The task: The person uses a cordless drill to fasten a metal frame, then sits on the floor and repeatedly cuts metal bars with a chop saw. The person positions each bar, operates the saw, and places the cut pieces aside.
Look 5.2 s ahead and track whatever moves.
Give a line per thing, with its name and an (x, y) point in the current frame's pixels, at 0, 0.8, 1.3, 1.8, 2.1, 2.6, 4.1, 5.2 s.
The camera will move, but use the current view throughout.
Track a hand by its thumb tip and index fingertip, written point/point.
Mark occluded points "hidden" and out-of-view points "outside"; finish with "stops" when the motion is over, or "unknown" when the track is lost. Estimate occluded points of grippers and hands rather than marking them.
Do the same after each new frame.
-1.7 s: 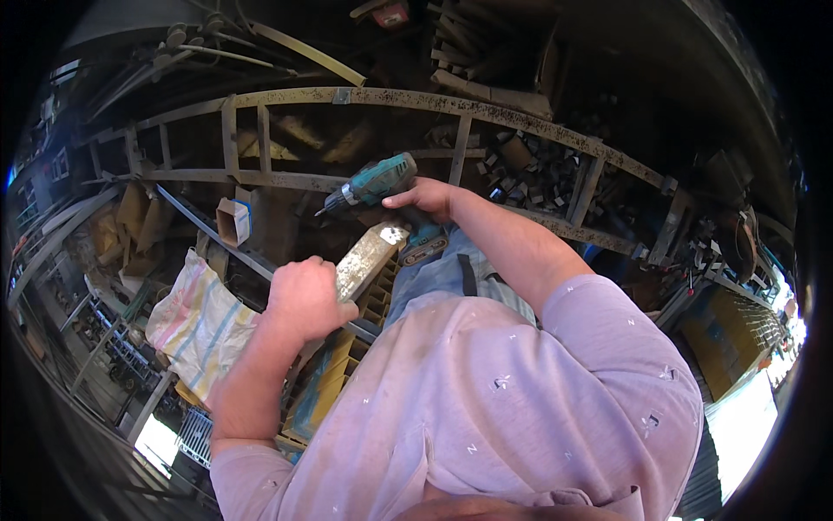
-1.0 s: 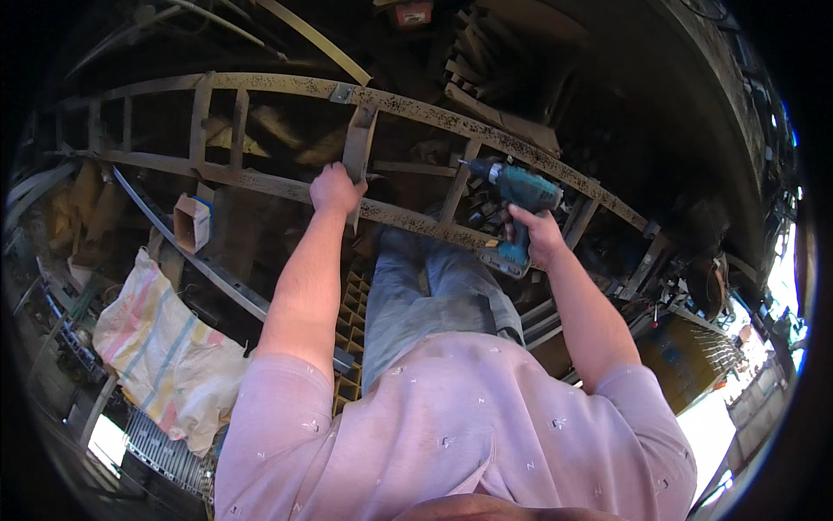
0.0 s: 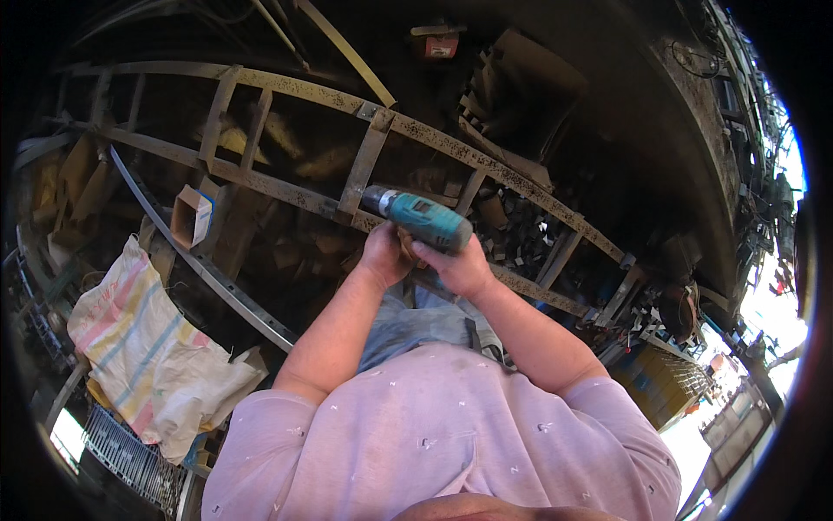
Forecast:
teal cordless drill: (423, 220) (500, 254) (495, 266) (486, 274) (483, 273) (469, 289) (438, 137) (432, 132)
small screw: hidden hidden (379, 229) (369, 244) (367, 247) (366, 257) hidden hidden
left hand: (395, 214)/(415, 213) (368, 222)/(375, 225) (366, 229)/(386, 215) (358, 236)/(379, 235) (358, 238)/(380, 238) (365, 241)/(384, 232) (375, 184)/(356, 170) (375, 186)/(356, 172)
right hand: (417, 246)/(417, 228) (481, 285)/(477, 257) (479, 301)/(478, 281) (471, 307)/(470, 288) (469, 310)/(467, 285) (459, 320)/(450, 286) (432, 156)/(435, 146) (425, 152)/(427, 141)

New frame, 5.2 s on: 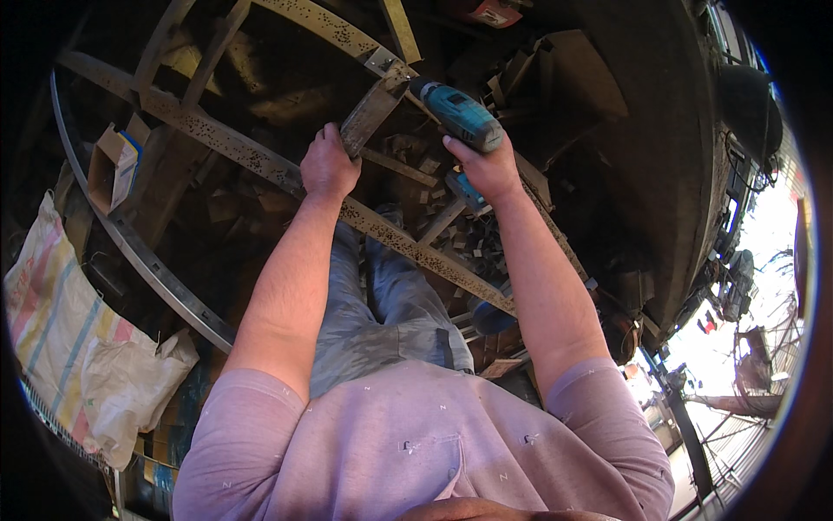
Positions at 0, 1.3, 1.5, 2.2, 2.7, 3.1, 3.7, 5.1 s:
teal cordless drill: (459, 116) (436, 101) (438, 95) (470, 73) (518, 205) (515, 247) (498, 250) (419, 323)
short metal crosspiece: (368, 116) (368, 121) (369, 121) (368, 123) (350, 140) stops
left hand: (355, 156)/(335, 132) (359, 158)/(340, 132) (360, 158)/(341, 132) (360, 154)/(343, 132) (267, 132)/(241, 122) (125, 169)/(121, 165) (117, 169)/(117, 164) (294, 274)/(300, 268)
right hand: (444, 139)/(448, 123) (443, 126)/(437, 96) (446, 120)/(440, 91) (461, 102)/(466, 80) (511, 235)/(512, 207) (506, 279)/(511, 255) (487, 279)/(493, 255) (413, 348)/(399, 323)

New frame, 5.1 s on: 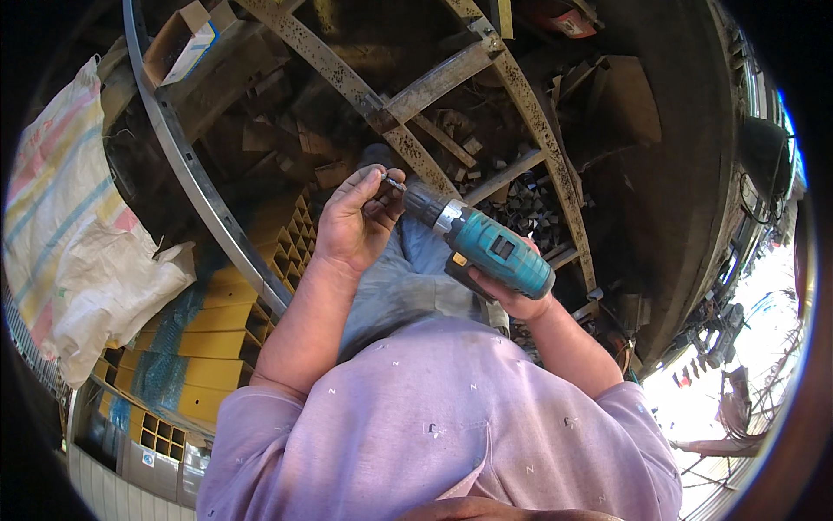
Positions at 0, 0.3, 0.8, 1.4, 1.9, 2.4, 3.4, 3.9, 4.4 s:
teal cordless drill: (488, 247) (486, 247) (465, 217) (436, 172) (430, 166) (424, 160) (403, 153) (402, 155) (389, 151)
small screw: (385, 178) (384, 181) (385, 158) (384, 135) (387, 132) hidden hidden hidden hidden
left hand: (368, 174)/(379, 169) (369, 177)/(379, 172) (379, 151)/(387, 147) (382, 131)/(378, 130) (382, 132)/(379, 131) (382, 132)/(380, 131) (380, 134)/(379, 132) (382, 136)/(377, 139) (372, 141)/(364, 145)
right hand: (474, 275)/(469, 243) (471, 277)/(467, 249) (454, 241)/(453, 202) (431, 201)/(432, 165) (426, 194)/(431, 159) (423, 187)/(426, 151) (415, 177)/(410, 140) (417, 177)/(411, 141) (407, 174)/(403, 138)

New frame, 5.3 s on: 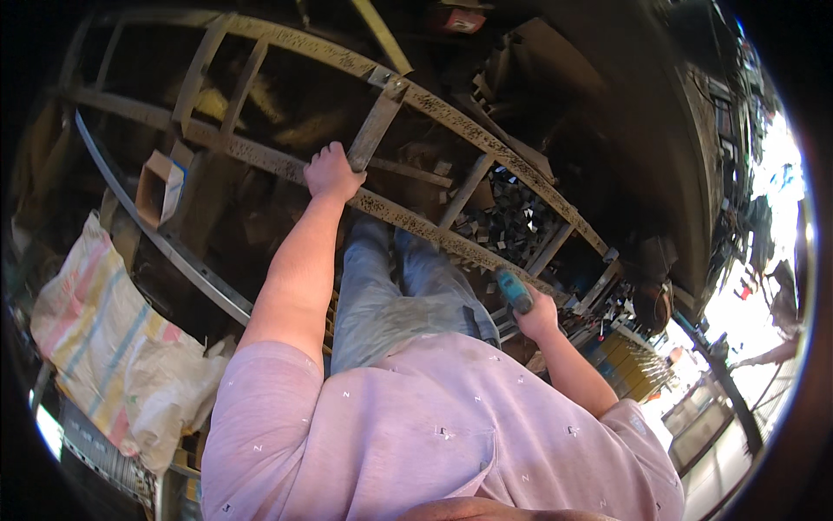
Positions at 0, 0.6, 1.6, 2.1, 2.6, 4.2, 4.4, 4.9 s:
teal cordless drill: (514, 292) (482, 352) (437, 393) (424, 384) (423, 401) (422, 420) (423, 419) (437, 415)
left hand: (361, 176)/(338, 155) (261, 220)/(258, 217) (371, 173)/(366, 168) (509, 236)/(505, 221) (544, 300)/(544, 290) (511, 339)/(513, 326) (523, 335)/(523, 324) (556, 344)/(557, 334)
right hand: (515, 309)/(517, 284) (477, 367)/(479, 358) (426, 399)/(428, 393) (416, 390)/(417, 384) (417, 404)/(416, 400) (418, 418)/(415, 418) (417, 419)/(415, 419) (436, 412)/(431, 411)

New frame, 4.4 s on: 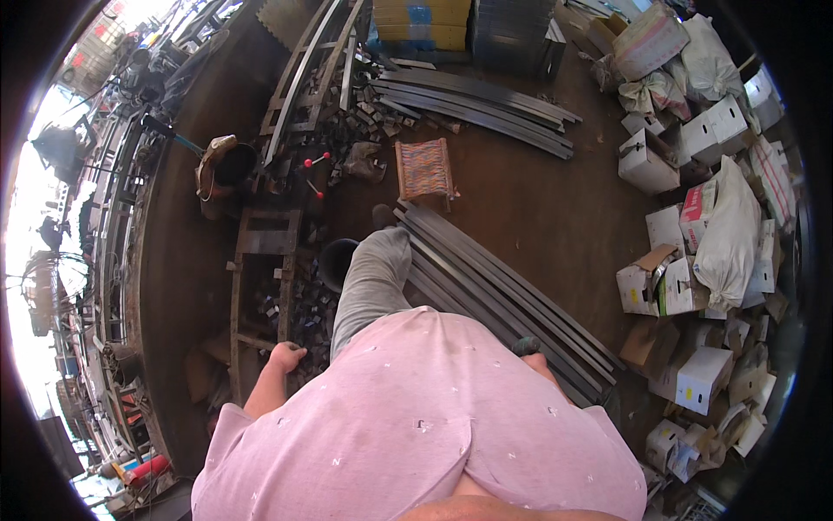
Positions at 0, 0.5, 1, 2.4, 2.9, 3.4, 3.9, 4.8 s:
teal cordless drill: (526, 346) (534, 310) (475, 145) (362, 106) (348, 99) hidden hidden hidden
left hand: (305, 350)/(300, 352) (318, 267)/(313, 267) (297, 204)/(295, 210) (355, 166)/(353, 171) (375, 169)/(374, 173) (366, 162)/(359, 166) (370, 164)/(362, 167) (326, 139)/(315, 134)
right hand: (519, 362)/(522, 363) (521, 323)/(528, 322) (470, 154)/(471, 150) (371, 102)/(362, 97) (353, 107)/(344, 97) (352, 106)/(347, 101) (313, 100)/(311, 108) (297, 104)/(302, 110)

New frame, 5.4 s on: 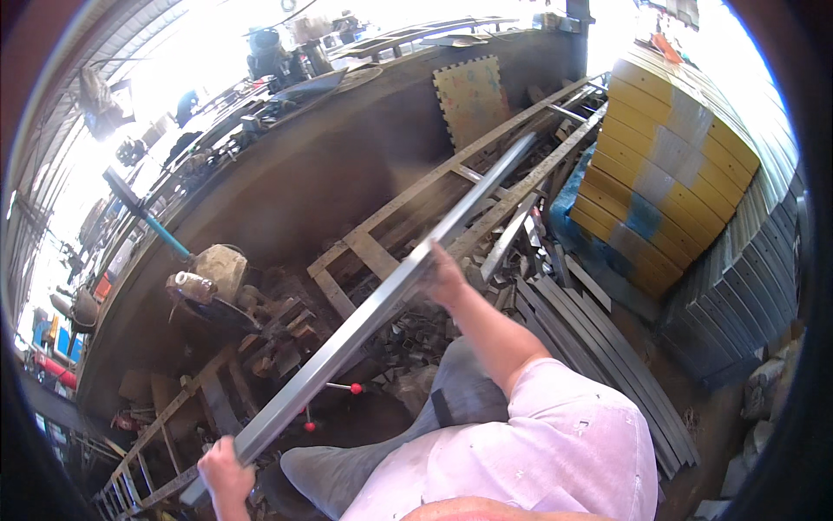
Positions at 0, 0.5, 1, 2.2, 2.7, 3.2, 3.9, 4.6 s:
long grey metal bar: (384, 300) (351, 332) (362, 335) (344, 381) (296, 393) (274, 384) (270, 349) (247, 375)
left hand: (244, 465)/(232, 446) (225, 493)/(210, 476) (229, 475)/(217, 461) (269, 423)/(265, 406) (231, 432)/(229, 418) (211, 419)/(211, 410) (208, 389)/(209, 380) (217, 385)/(219, 383)
right hand: (430, 242)/(411, 251) (375, 286)/(352, 306) (463, 213)/(436, 225) (604, 212)/(588, 210) (524, 231)/(513, 234) (410, 264)/(407, 268) (350, 258)/(363, 264) (360, 263)/(382, 246)

